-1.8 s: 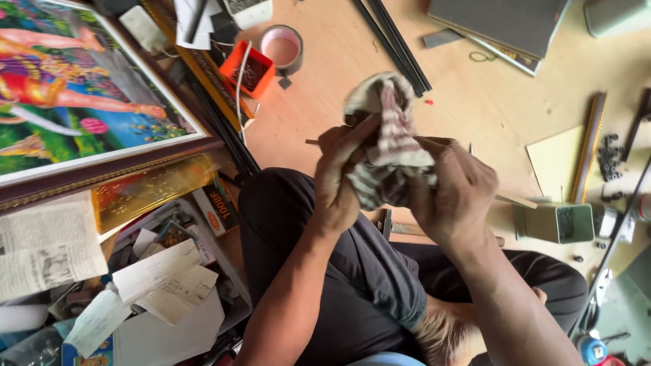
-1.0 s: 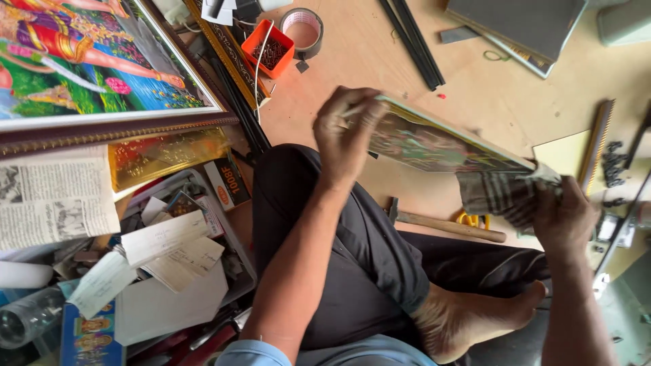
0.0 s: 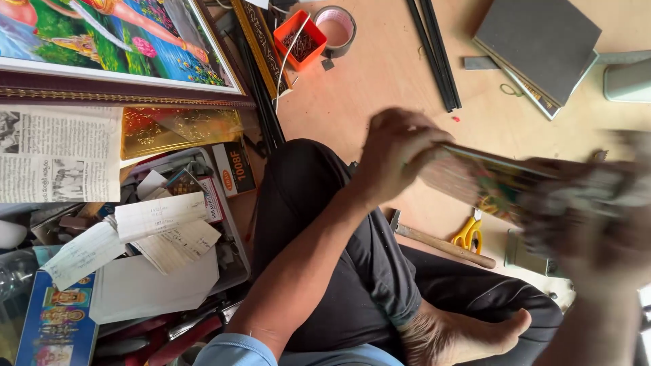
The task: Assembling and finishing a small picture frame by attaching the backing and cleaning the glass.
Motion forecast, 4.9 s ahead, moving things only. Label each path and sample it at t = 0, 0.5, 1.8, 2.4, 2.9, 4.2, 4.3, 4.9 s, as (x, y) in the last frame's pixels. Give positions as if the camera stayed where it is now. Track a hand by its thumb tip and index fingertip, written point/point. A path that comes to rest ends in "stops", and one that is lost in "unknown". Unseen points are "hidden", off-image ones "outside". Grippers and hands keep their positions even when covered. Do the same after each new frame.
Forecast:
small glass-covered deity picture: (486, 181) (447, 149) (457, 158) (471, 138) (436, 166) (512, 147) (536, 160) (495, 188)
checked cleaning cloth: (512, 191) (495, 159) (517, 193) (572, 312) (410, 161) outside outside hidden
long black edging strip: (646, 269) (646, 269) (646, 269) (646, 269) (646, 269) (646, 269) (646, 269) outside
left hand: (445, 151)/(449, 136) (451, 155)/(451, 150) (440, 145)/(427, 133) (407, 114)/(398, 122) (396, 121)/(393, 101) (465, 139)/(471, 122) (476, 144)/(473, 132) (453, 140)/(442, 136)

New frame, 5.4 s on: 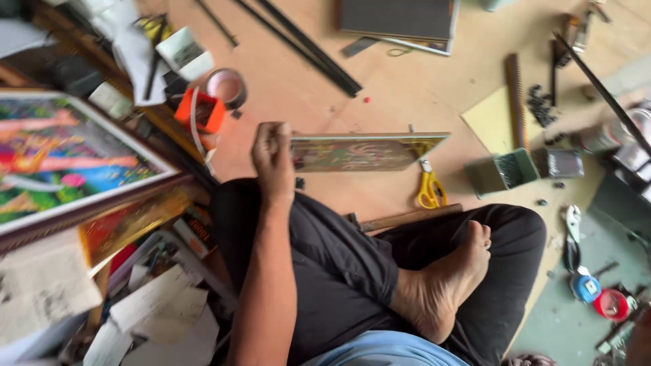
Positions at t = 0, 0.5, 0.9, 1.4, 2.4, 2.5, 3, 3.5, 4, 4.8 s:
small glass-covered deity picture: (358, 153) (356, 154) (352, 153) (357, 153) (305, 155) (298, 154) (368, 157) (350, 156) (344, 159) (309, 165)
long black edging strip: (546, 166) (504, 147) (468, 131) (461, 144) (439, 140) (427, 138) (445, 145) (509, 152) (508, 144) (466, 150)
left hand: (281, 128)/(286, 133) (281, 124)/(290, 138) (273, 125)/(286, 137) (273, 124)/(285, 137) (232, 146)/(273, 99) (234, 147)/(271, 100) (263, 125)/(278, 102) (265, 127)/(283, 133) (291, 125)/(284, 133) (249, 129)/(229, 140)

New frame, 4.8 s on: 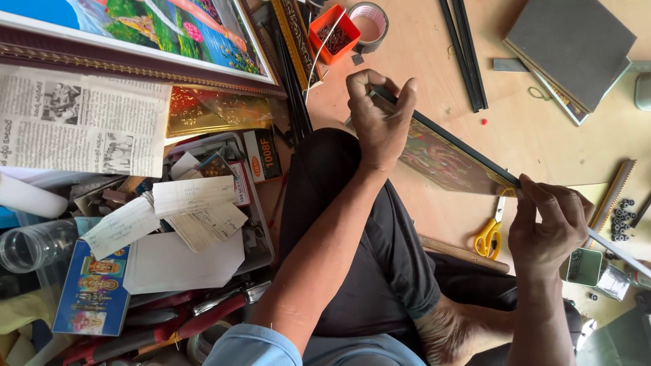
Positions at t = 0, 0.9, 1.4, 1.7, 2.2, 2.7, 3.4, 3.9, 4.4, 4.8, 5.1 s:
small glass-covered deity picture: (446, 158) (447, 139) (418, 131) (428, 133) (438, 127) (437, 130) (447, 133) (451, 138) (444, 135) (456, 134) (452, 133)
long black edging strip: (592, 236) (602, 191) (581, 199) (609, 205) (582, 185) (576, 186) (594, 189) (586, 191) (574, 193) (644, 220) (644, 220)
yellow-handled scissors: (492, 228) (492, 228) (492, 228) (492, 228) (492, 228) (506, 229) (573, 247) (545, 219) (537, 221) (549, 212) (539, 218)
left hand: (416, 84)/(387, 82) (380, 81)/(359, 76) (550, 142)/(606, 128) (536, 147)/(556, 139) (547, 166)/(558, 159) (546, 169)/(551, 160) (567, 166)/(567, 159) (570, 172)/(566, 165) (560, 166)/(556, 163) (558, 179)/(560, 173) (556, 182)/(560, 175)
right hand: (522, 192)/(522, 185) (524, 150)/(527, 150) (521, 163)/(519, 166) (558, 173)/(556, 162) (485, 245)/(496, 248) (479, 245)/(497, 243) (542, 260)/(513, 249) (497, 247)/(488, 217) (485, 247)/(486, 216) (492, 228)/(496, 214) (503, 214)/(513, 222)

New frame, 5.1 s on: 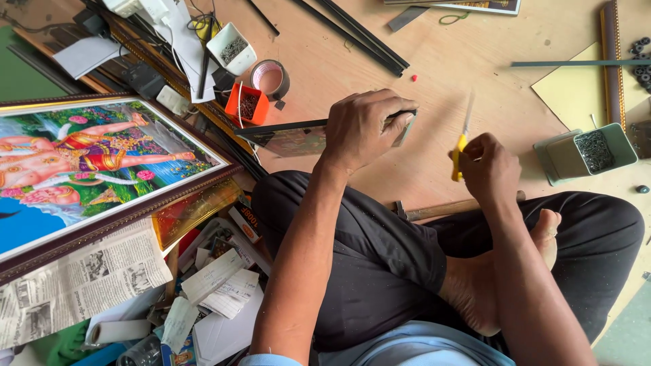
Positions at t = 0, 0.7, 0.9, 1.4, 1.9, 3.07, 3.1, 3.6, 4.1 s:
small glass-covered deity picture: (305, 140) (304, 146) (348, 137) (332, 142) (337, 142) (296, 142) (294, 142) (346, 133) (368, 132)
short black edging strip: (315, 123) (312, 130) (344, 124) (374, 98) hidden (371, 111) (365, 110) (337, 115) (354, 114)
left hand: (411, 116)/(414, 109) (380, 114)/(384, 91) (342, 127)/(323, 116) (313, 124)/(300, 122) (316, 119)/(292, 103) (254, 125)/(225, 115) (251, 125)/(227, 115) (226, 136)/(242, 109) (246, 121)/(265, 102)
right hand: (452, 152)/(469, 152) (396, 123)/(401, 111) (397, 121)/(397, 109) (442, 70)/(441, 77) (600, 28)/(553, 20) (305, 127)/(298, 119) (298, 127)/(290, 118) (252, 132)/(255, 117) (270, 131)/(271, 118)

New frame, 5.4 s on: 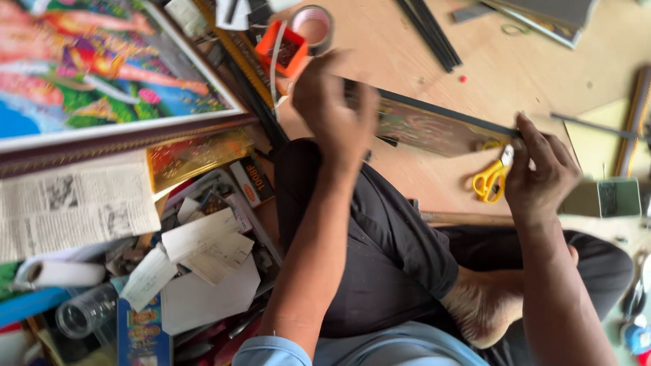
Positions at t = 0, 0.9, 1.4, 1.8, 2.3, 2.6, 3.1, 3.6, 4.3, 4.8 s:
small glass-covered deity picture: (427, 126) (417, 128) (419, 128) (419, 130) (411, 110) (422, 118) (415, 120) (412, 120) (408, 117) (334, 100)
short black edging strip: (427, 107) (425, 111) (422, 107) (427, 104) (413, 88) (428, 98) (425, 98) (421, 97) (409, 92) (349, 80)
left hand: (362, 73)/(345, 52) (415, 110)/(414, 99) (422, 111)/(411, 98) (409, 104)/(414, 93) (402, 89)/(403, 77) (411, 95)/(416, 88) (417, 95)/(411, 89) (405, 91)/(410, 87) (400, 87)/(405, 85) (414, 94)/(414, 93)
right hand: (519, 136)/(520, 118) (618, 143)/(624, 133) (601, 170)/(609, 165) (596, 173)/(602, 172) (618, 168)/(620, 166) (626, 170)/(625, 159) (624, 139)/(617, 143) (436, 83)/(446, 84) (430, 91)/(436, 89) (430, 104)/(425, 88)

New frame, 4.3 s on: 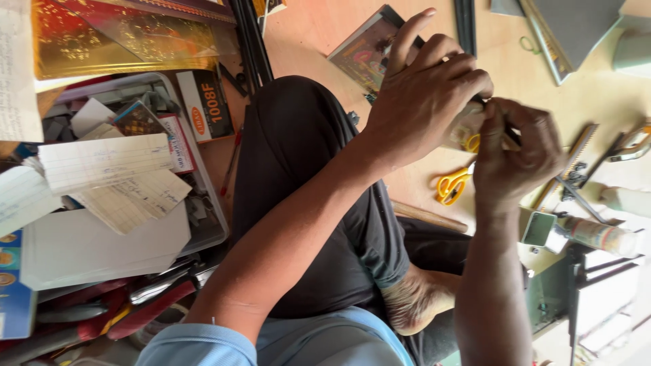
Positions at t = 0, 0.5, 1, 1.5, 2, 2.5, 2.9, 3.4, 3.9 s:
small glass-covered deity picture: (458, 127) (379, 53) (376, 58) (473, 130) (475, 133) (474, 136) (470, 141) (469, 138) (464, 134)
short black edging strip: (478, 100) (414, 39) (488, 119) (492, 119) (494, 119) (491, 123) (493, 130) (483, 121) (482, 115)
wooden-handled hammer: (422, 216) (422, 216) (422, 216) (413, 213) (482, 209) (578, 193) (525, 180) (550, 185) (537, 179)
left hand: (471, 87)/(480, 89) (479, 104)/(483, 103) (480, 106)/(474, 108) (482, 103)/(476, 108) (488, 106)/(483, 110) (483, 110)/(477, 114) (475, 110)/(476, 110) (470, 110)/(474, 102) (472, 107)/(473, 101)
right hand: (491, 109)/(495, 110) (486, 125)/(496, 104) (458, 157)/(497, 129) (411, 221)/(416, 199) (482, 239)/(486, 220) (559, 218)/(585, 197) (520, 196)/(543, 171) (531, 203)/(558, 181) (521, 198)/(548, 183)

